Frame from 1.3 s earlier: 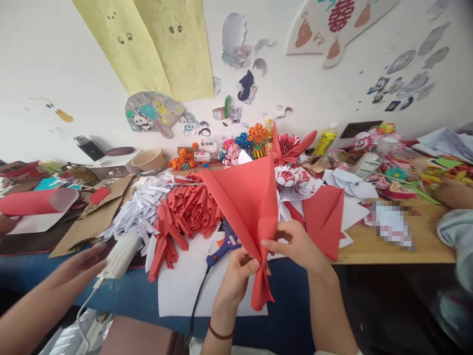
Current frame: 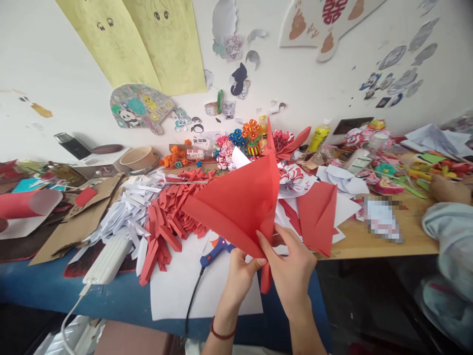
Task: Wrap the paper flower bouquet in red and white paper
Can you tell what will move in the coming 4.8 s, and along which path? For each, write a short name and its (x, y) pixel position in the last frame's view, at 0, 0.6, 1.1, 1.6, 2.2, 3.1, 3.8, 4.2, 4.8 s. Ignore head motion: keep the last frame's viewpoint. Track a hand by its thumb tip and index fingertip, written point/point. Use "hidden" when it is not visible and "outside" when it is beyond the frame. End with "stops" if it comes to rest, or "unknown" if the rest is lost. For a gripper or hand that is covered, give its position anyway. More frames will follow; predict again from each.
pleated red paper sheet: (240, 205) (237, 205) (247, 207) (249, 210) (239, 216) (256, 212) (259, 212) (265, 208) (251, 205)
left hand: (269, 256)/(264, 234) (265, 254)/(262, 241) (268, 266)/(267, 268) (267, 269)/(266, 271) (265, 275)/(265, 268) (268, 258)/(274, 260) (272, 262)/(278, 263) (269, 254)/(271, 259) (266, 254)/(269, 254)
right hand: (262, 233)/(266, 226) (259, 222)/(263, 219) (275, 213)/(274, 220) (275, 213)/(276, 223) (260, 210)/(267, 218) (277, 179)/(275, 188) (279, 185)/(290, 201) (290, 182)/(291, 191) (270, 201)/(279, 215)

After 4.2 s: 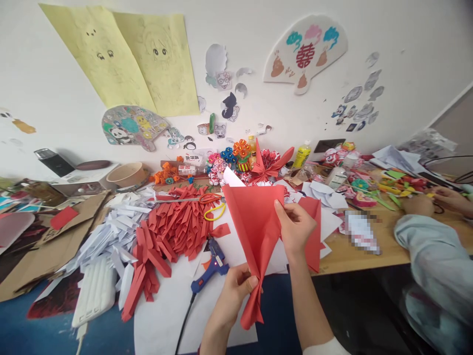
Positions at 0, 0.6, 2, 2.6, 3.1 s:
pleated red paper sheet: (256, 229) (243, 226) (247, 222) (245, 220) (240, 221)
left hand: (261, 276)/(263, 281) (258, 277)/(261, 276) (264, 272)/(263, 276) (261, 266)/(261, 273) (260, 268)/(261, 269)
right hand: (277, 204)/(279, 212) (260, 222)/(269, 235) (265, 212)/(270, 223) (260, 216)/(269, 220) (254, 224)/(266, 219)

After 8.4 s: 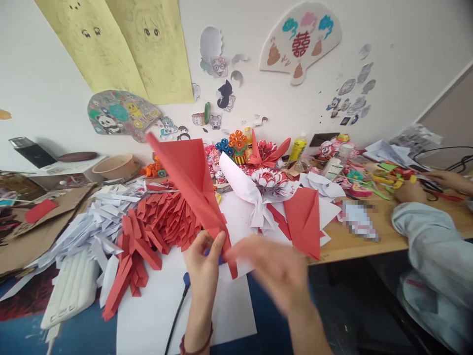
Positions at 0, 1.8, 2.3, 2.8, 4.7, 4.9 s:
pleated red paper sheet: (194, 182) (239, 173) (237, 175) (232, 185) (217, 199) (215, 201)
red and white paper flower bouquet: (265, 187) hidden (285, 190) hidden hidden (278, 194)
left hand: (225, 232)/(221, 244) (250, 208)/(252, 211) (251, 210)/(252, 213) (250, 214)/(254, 215) (251, 218)/(253, 214) (251, 217)/(250, 211)

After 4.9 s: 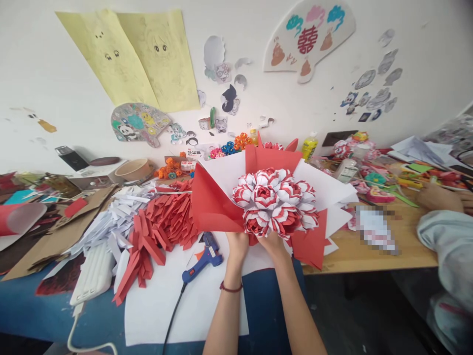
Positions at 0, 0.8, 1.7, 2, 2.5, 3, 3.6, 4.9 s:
pleated red paper sheet: (213, 204) (219, 188) (214, 182) (232, 179) (248, 188) (249, 179) (233, 188) (246, 179)
red and white paper flower bouquet: (275, 199) (278, 195) (258, 193) (258, 204) stops
blue hot glue gun: (207, 256) (207, 256) (207, 256) (207, 256) (207, 256) (207, 254) (174, 277) (201, 289)
left hand: (247, 222)/(246, 215) (250, 220)/(254, 217) (237, 224)/(237, 230) (237, 231)/(236, 241) (215, 251)/(212, 244) (195, 270)/(199, 252) (163, 291)/(175, 273) (176, 305)/(187, 277)
right hand: (254, 223)/(253, 217) (253, 218)/(259, 209) (251, 219)/(258, 221) (253, 224)/(253, 224) (245, 230)/(248, 229) (234, 233)/(232, 228) (222, 238)/(220, 240) (221, 241)/(222, 238)

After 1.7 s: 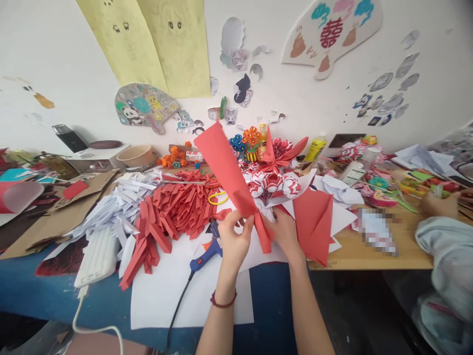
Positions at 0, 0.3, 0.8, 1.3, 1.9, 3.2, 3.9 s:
pleated red paper sheet: (229, 173) (248, 171) (262, 181) (267, 171) (248, 180) (263, 172) (274, 172)
red and white paper flower bouquet: (272, 187) (278, 197) stops
blue hot glue gun: (211, 247) (211, 247) (211, 247) (216, 245) (187, 265) (214, 277) (212, 273)
left hand: (252, 216)/(251, 223) (251, 223)/(249, 233) (226, 242)/(223, 235) (203, 260)/(208, 242) (176, 278)/(187, 260) (190, 292)/(200, 266) (190, 286)/(201, 266)
right hand: (261, 213)/(266, 215) (268, 217)/(265, 218) (258, 223)/(259, 222) (248, 225)/(244, 220) (235, 229)/(230, 231) (233, 232)/(233, 229) (233, 233)/(234, 231)

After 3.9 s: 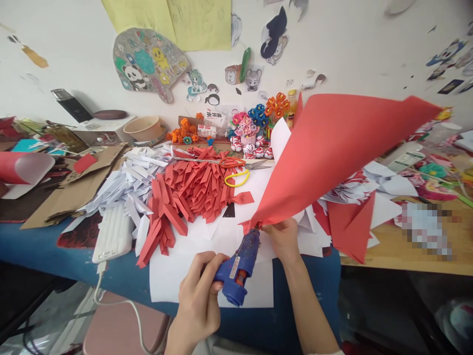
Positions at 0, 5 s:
blue hot glue gun: (238, 268) (213, 298)
left hand: (214, 282)/(225, 259) (190, 312)/(202, 276)

